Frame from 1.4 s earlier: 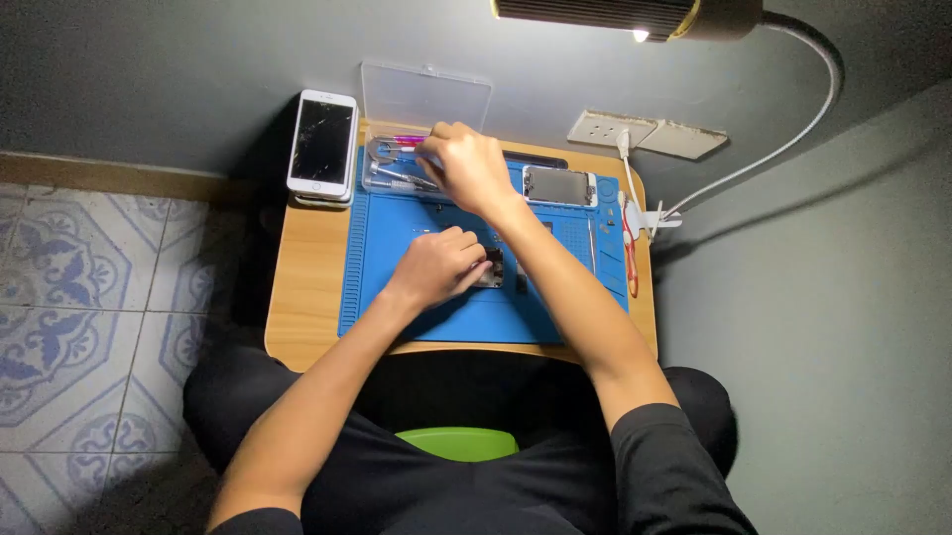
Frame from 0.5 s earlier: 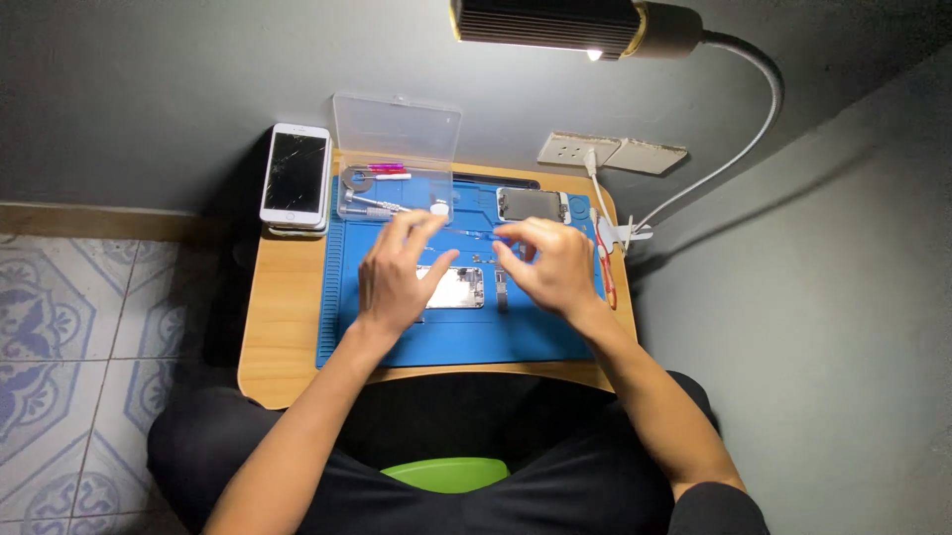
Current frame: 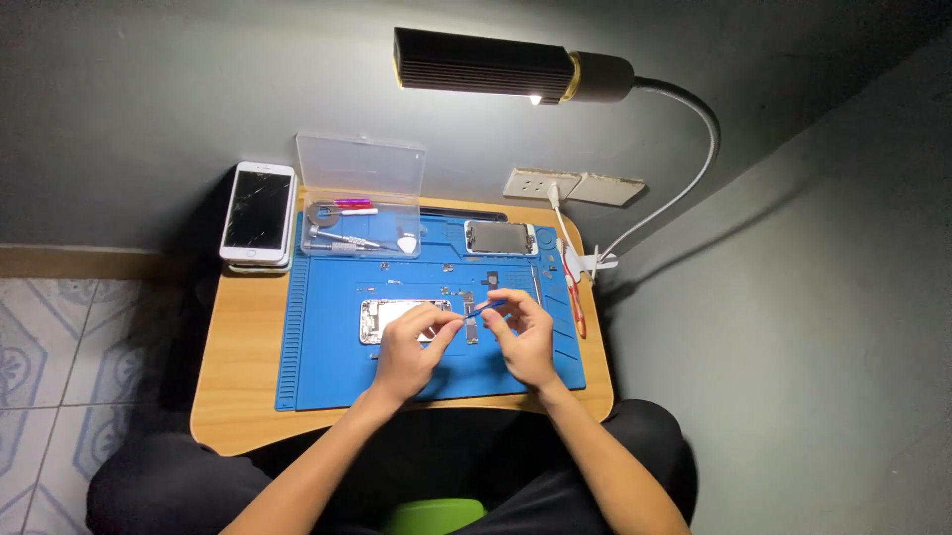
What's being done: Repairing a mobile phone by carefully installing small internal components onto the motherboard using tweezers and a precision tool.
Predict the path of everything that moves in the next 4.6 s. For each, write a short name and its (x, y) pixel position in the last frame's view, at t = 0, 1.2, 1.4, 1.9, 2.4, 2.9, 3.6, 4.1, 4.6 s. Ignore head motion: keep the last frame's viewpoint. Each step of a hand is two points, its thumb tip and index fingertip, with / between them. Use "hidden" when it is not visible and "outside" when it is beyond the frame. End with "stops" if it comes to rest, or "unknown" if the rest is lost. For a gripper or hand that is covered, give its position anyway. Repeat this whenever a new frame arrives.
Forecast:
small blue screwdriver: (476, 311) (513, 285) (518, 285) (481, 294) (465, 308) (463, 314) stops
left hand: (462, 321)/(466, 321) (458, 329)/(457, 320) (448, 335)/(447, 311) (446, 337)/(445, 314) (443, 337)/(440, 318) stops
right hand: (483, 309)/(487, 293) (490, 296)/(525, 264) (503, 289)/(536, 265) (468, 299)/(489, 277) (456, 314)/(469, 293) (455, 317)/(465, 299) (453, 319)/(461, 304) (457, 310)/(457, 305) (459, 310)/(455, 305)

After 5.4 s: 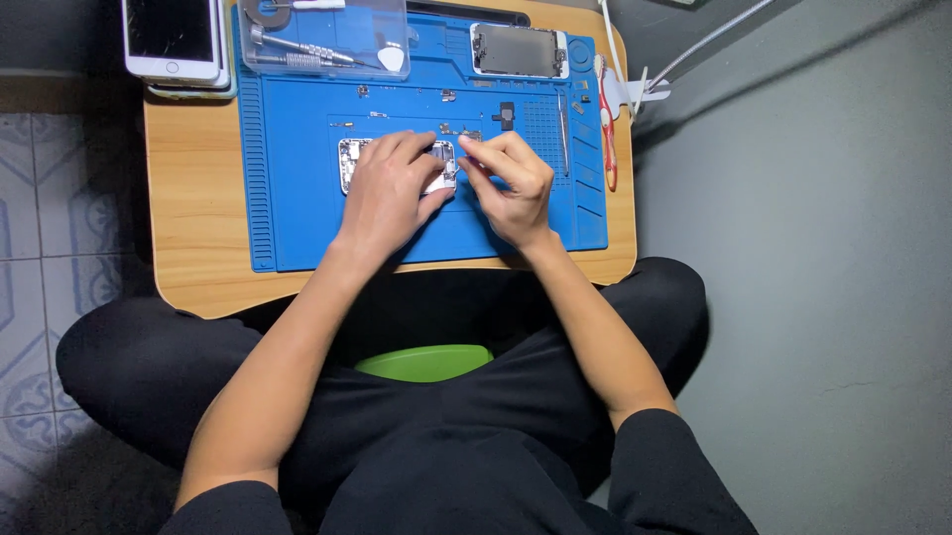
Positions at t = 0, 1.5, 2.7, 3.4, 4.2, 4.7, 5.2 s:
small blue screwdriver: (463, 158) (462, 156) (465, 154) (502, 150) (509, 138) (350, 19) (297, 19)
left hand: (444, 191)/(439, 167) (445, 191)/(439, 166) (447, 189)/(438, 166) (464, 186)/(462, 173) (452, 165)/(461, 164) (445, 169)/(441, 167) (440, 168)/(433, 169)
right hand: (465, 157)/(460, 138) (460, 158)/(455, 136) (463, 158)/(465, 130) (503, 149)/(523, 117) (524, 138)/(544, 131) (386, 33)/(377, 30) (339, 37)/(323, 35)

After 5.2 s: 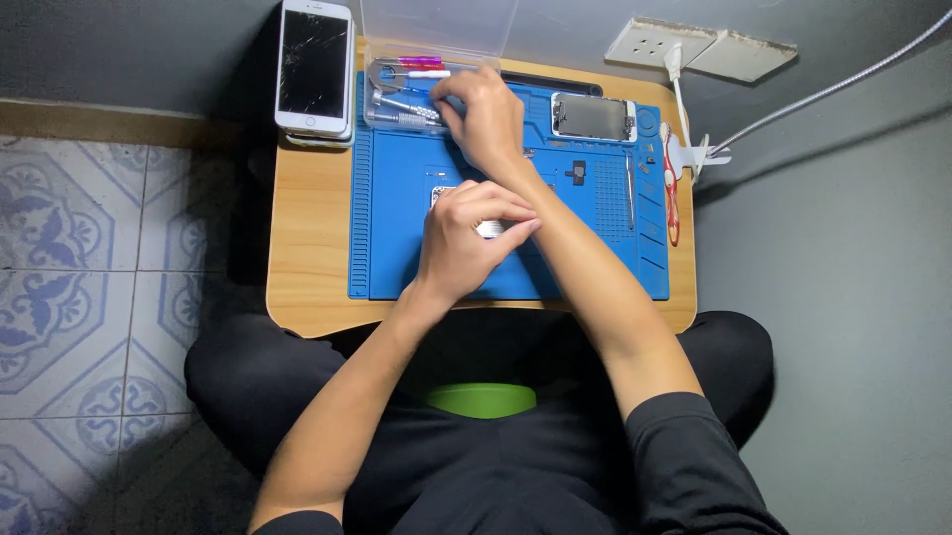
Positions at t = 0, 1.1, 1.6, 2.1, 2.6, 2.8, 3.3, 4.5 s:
curved metal tweezers: (629, 190) (645, 178) (598, 242) (648, 202) (636, 219) (631, 218) (620, 222) (616, 223)
left hand: (538, 220)/(533, 219) (524, 211)/(535, 211) (537, 221)/(541, 224) (545, 225)/(545, 230) stops
right hand: (445, 102)/(433, 101) (636, 180)/(636, 182) (569, 235)/(587, 225) (625, 197)/(603, 201) (603, 215)/(586, 223) (597, 213)/(582, 225) (584, 217)/(570, 231) (573, 218)/(567, 230)

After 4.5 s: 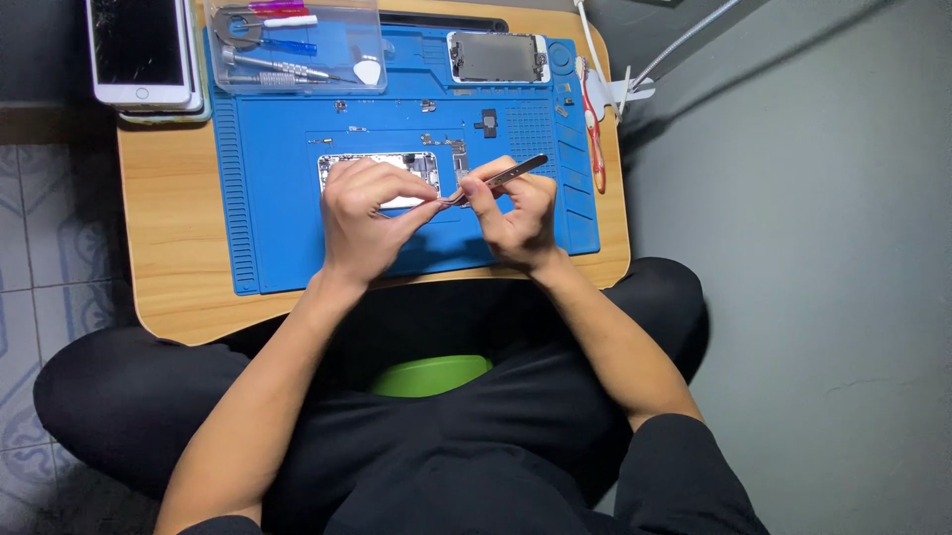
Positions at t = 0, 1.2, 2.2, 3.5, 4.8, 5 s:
curved metal tweezers: (498, 178) (440, 258) (439, 257) (482, 210) (540, 125) (541, 129)
left hand: (445, 194)/(439, 199) (388, 189)/(380, 165) (389, 198)/(382, 173) (397, 194)/(390, 178) (426, 214)/(423, 193) (437, 219)/(420, 199)
right hand: (460, 177)/(459, 191) (412, 261)/(414, 262) (409, 257)/(411, 260) (453, 200)/(451, 197) (533, 131)/(543, 110) (462, 85)/(462, 73)

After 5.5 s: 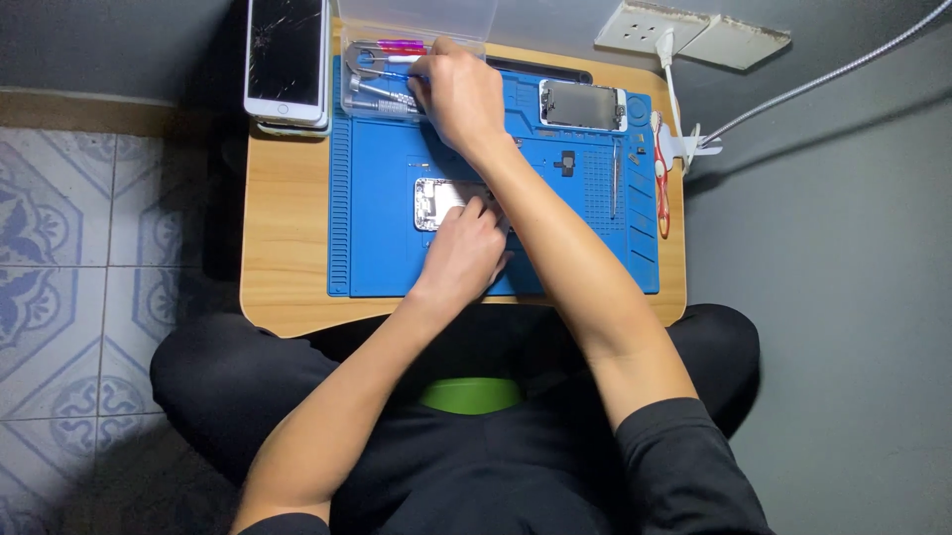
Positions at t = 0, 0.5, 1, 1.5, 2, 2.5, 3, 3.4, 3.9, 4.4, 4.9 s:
small blue screwdriver: (397, 76) (515, 111) (554, 195) (542, 195) (535, 193) stops
right hand: (415, 77)/(419, 77) (509, 114)/(509, 107) (548, 195)/(560, 183) (533, 203)/(549, 183) (528, 203)/(546, 181) (528, 199)/(542, 177) (525, 199)/(537, 177) (527, 199)/(544, 176) (525, 200)/(543, 178) (526, 196)/(536, 182) (532, 191)/(538, 176)

